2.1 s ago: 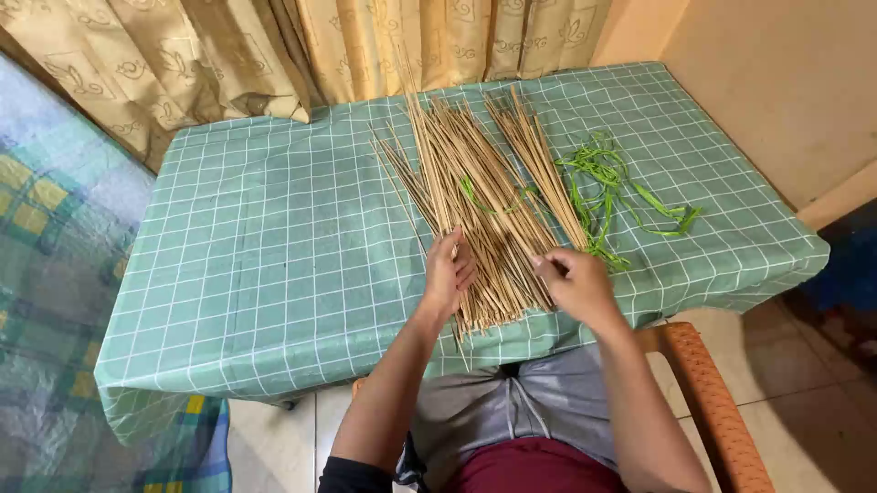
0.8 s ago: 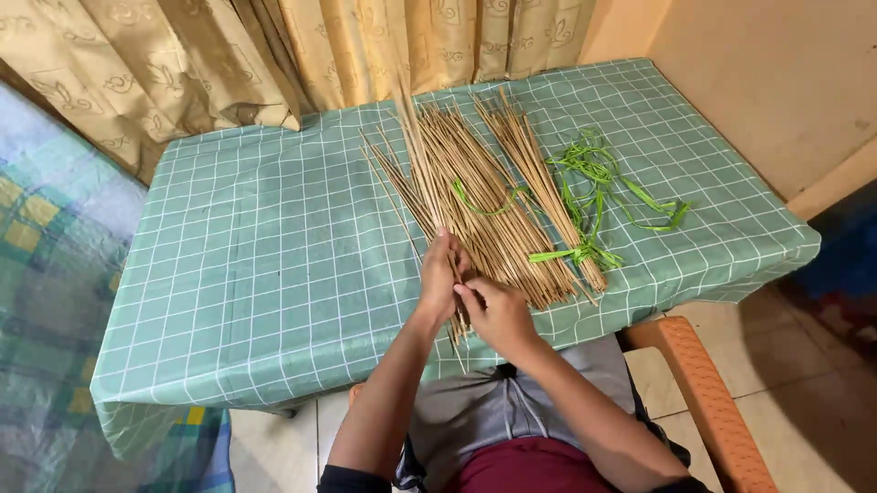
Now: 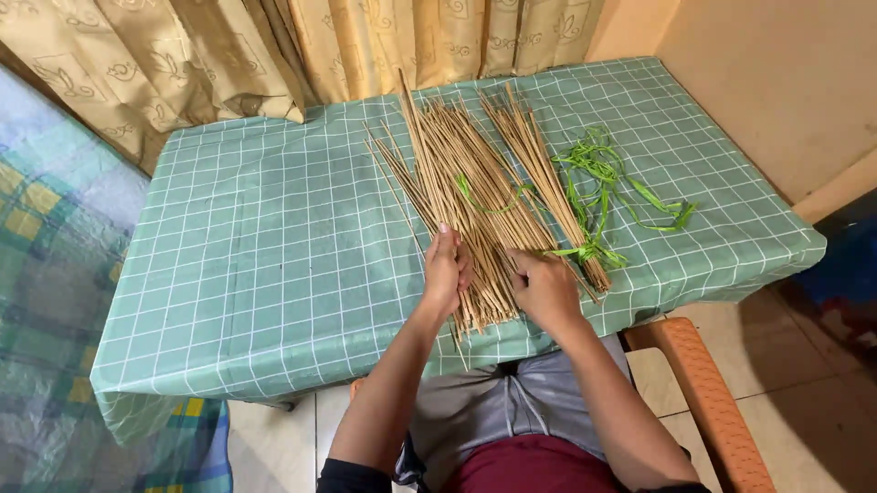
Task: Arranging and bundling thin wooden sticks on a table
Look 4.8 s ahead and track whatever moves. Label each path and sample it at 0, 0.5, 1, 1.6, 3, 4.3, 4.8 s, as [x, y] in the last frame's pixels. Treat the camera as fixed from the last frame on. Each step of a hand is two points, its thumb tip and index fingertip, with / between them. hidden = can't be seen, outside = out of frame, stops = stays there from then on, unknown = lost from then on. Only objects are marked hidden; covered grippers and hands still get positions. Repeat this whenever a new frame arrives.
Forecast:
left hand: [441, 226]/[461, 241] [436, 224]/[460, 242] [467, 233]/[446, 235] [461, 232]/[454, 232] [444, 224]/[463, 239] [415, 225]/[459, 249] [421, 222]/[458, 247]
right hand: [514, 275]/[506, 255] [550, 254]/[572, 213] [478, 288]/[478, 248] [525, 263]/[524, 225] [507, 283]/[504, 251] [504, 287]/[501, 264] [522, 264]/[519, 231]

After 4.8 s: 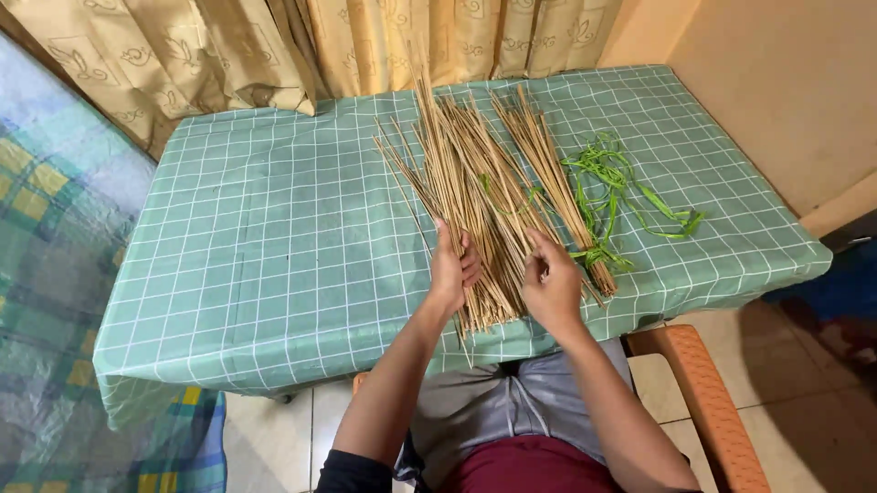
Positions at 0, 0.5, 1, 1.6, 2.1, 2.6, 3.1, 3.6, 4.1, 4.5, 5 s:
bunch of thin wooden sticks: [441, 181] [443, 179] [443, 183] [459, 196] [445, 167] [440, 168] [439, 172] [439, 165] [444, 185] [442, 186] [453, 184]
thin wooden stick: [496, 185] [509, 149] [457, 169] [506, 189] [391, 202] hidden hidden hidden hidden hidden hidden
thin wooden stick: hidden hidden hidden hidden hidden hidden [528, 171] [466, 179] [497, 192] [472, 213] [499, 198]
left hand: [432, 219]/[468, 246] [443, 218]/[472, 243] [470, 227]/[476, 242] [477, 232]/[486, 248] [469, 223]/[483, 256] [440, 221]/[473, 251] [436, 221]/[472, 245] [486, 221]/[463, 237] [483, 224]/[484, 232] [481, 225]/[472, 224] [483, 233]/[483, 234]
right hand: [531, 265]/[529, 232] [525, 268]/[538, 228] [497, 290]/[505, 246] [505, 283]/[517, 243] [499, 271]/[496, 264] [530, 275]/[528, 251] [555, 260]/[554, 227] [510, 278]/[508, 244] [518, 275]/[516, 245] [506, 283]/[504, 249] [501, 292]/[498, 250]

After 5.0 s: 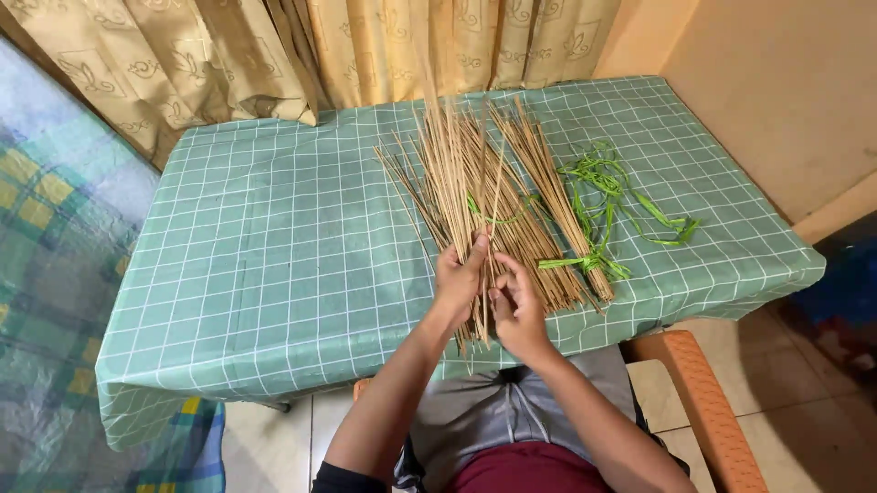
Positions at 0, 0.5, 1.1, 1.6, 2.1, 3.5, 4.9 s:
bunch of thin wooden sticks: [451, 192] [455, 184] [415, 204] [422, 198] [421, 192] [441, 190] [466, 163]
thin wooden stick: [496, 205] [470, 191] hidden hidden hidden hidden hidden
left hand: [481, 239]/[481, 241] [478, 234]/[491, 246] [431, 223]/[449, 243] [422, 227]/[459, 244] [426, 227]/[459, 248] [467, 229]/[479, 261] [496, 232]/[500, 264]
right hand: [499, 298]/[495, 256] [495, 296]/[489, 260] [487, 344]/[493, 328] [511, 283]/[512, 269] [529, 285]/[525, 256] [484, 293]/[482, 288] [493, 293]/[503, 254]

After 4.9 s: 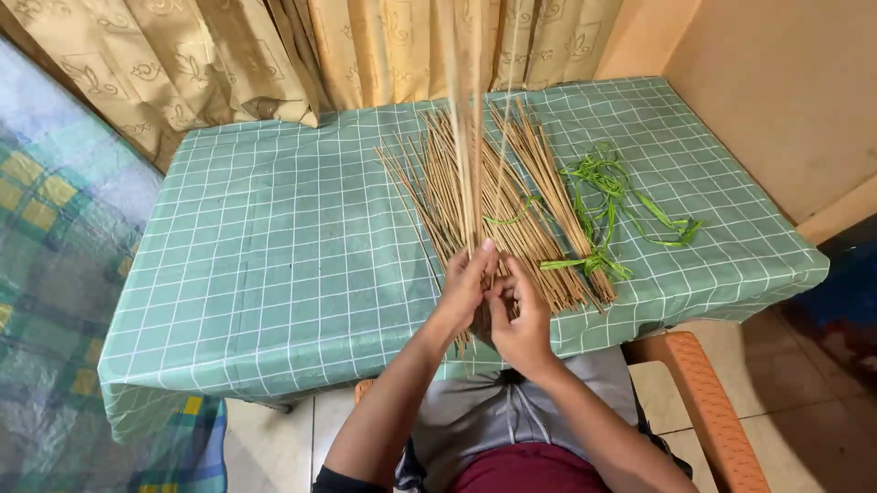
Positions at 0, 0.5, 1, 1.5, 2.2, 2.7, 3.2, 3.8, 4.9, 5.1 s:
bunch of thin wooden sticks: [467, 164] [445, 174] [459, 184] [453, 190] [445, 189] [445, 190] [448, 190] [444, 190] [437, 180] [433, 181]
thin wooden stick: hidden hidden hidden hidden hidden hidden hidden [525, 193] [447, 201] hidden
left hand: [497, 233]/[501, 265] [481, 232]/[492, 271] [490, 240]/[468, 254] [487, 239]/[485, 265] [477, 238]/[484, 254] [473, 237]/[480, 255] [477, 238]/[482, 252] [476, 240]/[480, 255] [473, 235]/[470, 252] [470, 233]/[475, 258]
right hand: [495, 295]/[504, 256] [517, 279]/[520, 273] [521, 287]/[522, 261] [516, 283]/[525, 256] [514, 278]/[516, 273] [523, 289]/[523, 266] [527, 284]/[524, 257] [543, 274]/[546, 242] [482, 304]/[487, 263] [471, 315]/[471, 280]

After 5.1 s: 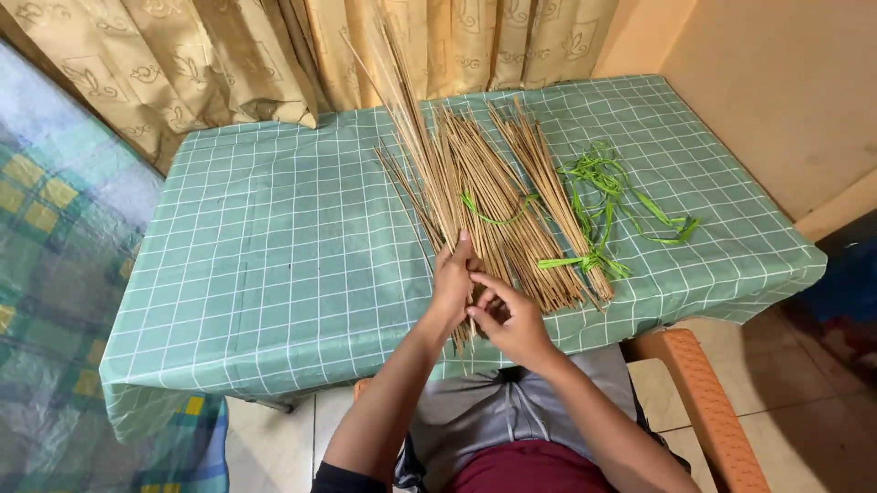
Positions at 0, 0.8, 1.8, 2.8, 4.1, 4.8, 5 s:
bunch of thin wooden sticks: [430, 178] [421, 191] [439, 165] [423, 178] [429, 176] [411, 196] [412, 194]
thin wooden stick: hidden hidden hidden [491, 225] [474, 229] [431, 229] hidden
left hand: [468, 230]/[473, 255] [417, 228]/[457, 252] [442, 226]/[473, 253] [434, 224]/[459, 251] [445, 228]/[467, 251] [465, 231]/[464, 242] [464, 231]/[464, 240]
right hand: [470, 311]/[469, 277] [476, 354]/[477, 289] [478, 309]/[490, 296] [528, 272]/[526, 251] [505, 323]/[499, 277] [485, 380]/[472, 363] [485, 338]/[484, 329]

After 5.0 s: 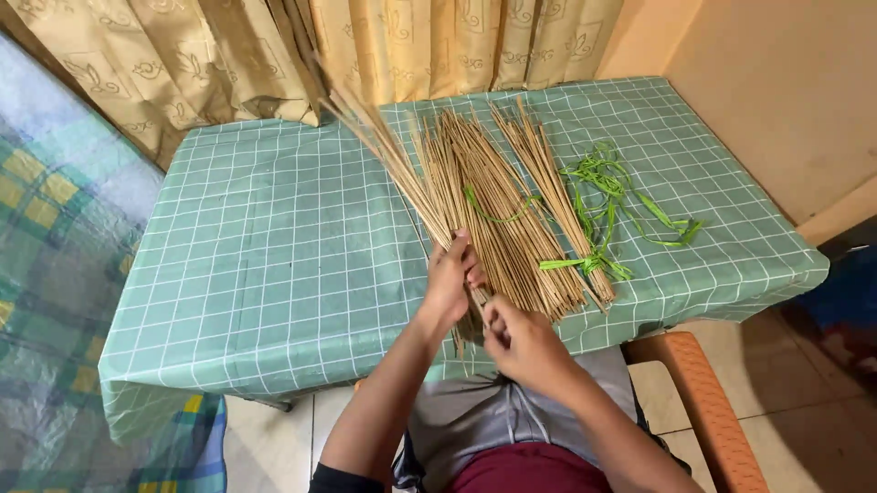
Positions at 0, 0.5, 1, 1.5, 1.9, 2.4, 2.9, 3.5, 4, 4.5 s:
bunch of thin wooden sticks: [415, 192] [416, 179] [424, 167] [426, 166] [426, 169] [426, 172] [429, 170] [441, 178] [425, 174] [432, 166]
thin wooden stick: hidden hidden hidden hidden hidden hidden [473, 200] [458, 194] [454, 214] hidden
left hand: [467, 230]/[467, 239] [447, 221]/[468, 243] [447, 223]/[467, 246] [430, 226]/[470, 247] [437, 225]/[468, 248] [436, 228]/[466, 249] [438, 224]/[472, 247] [488, 243]/[453, 249] [459, 231]/[471, 245] [483, 231]/[481, 242]
right hand: [487, 338]/[486, 328] [480, 317]/[495, 306] [480, 336]/[482, 331] [480, 317]/[495, 314] [512, 309]/[514, 290] [514, 268]/[506, 254] [514, 287]/[506, 249] [487, 309]/[468, 300] [488, 332]/[473, 333] [495, 323]/[479, 323]

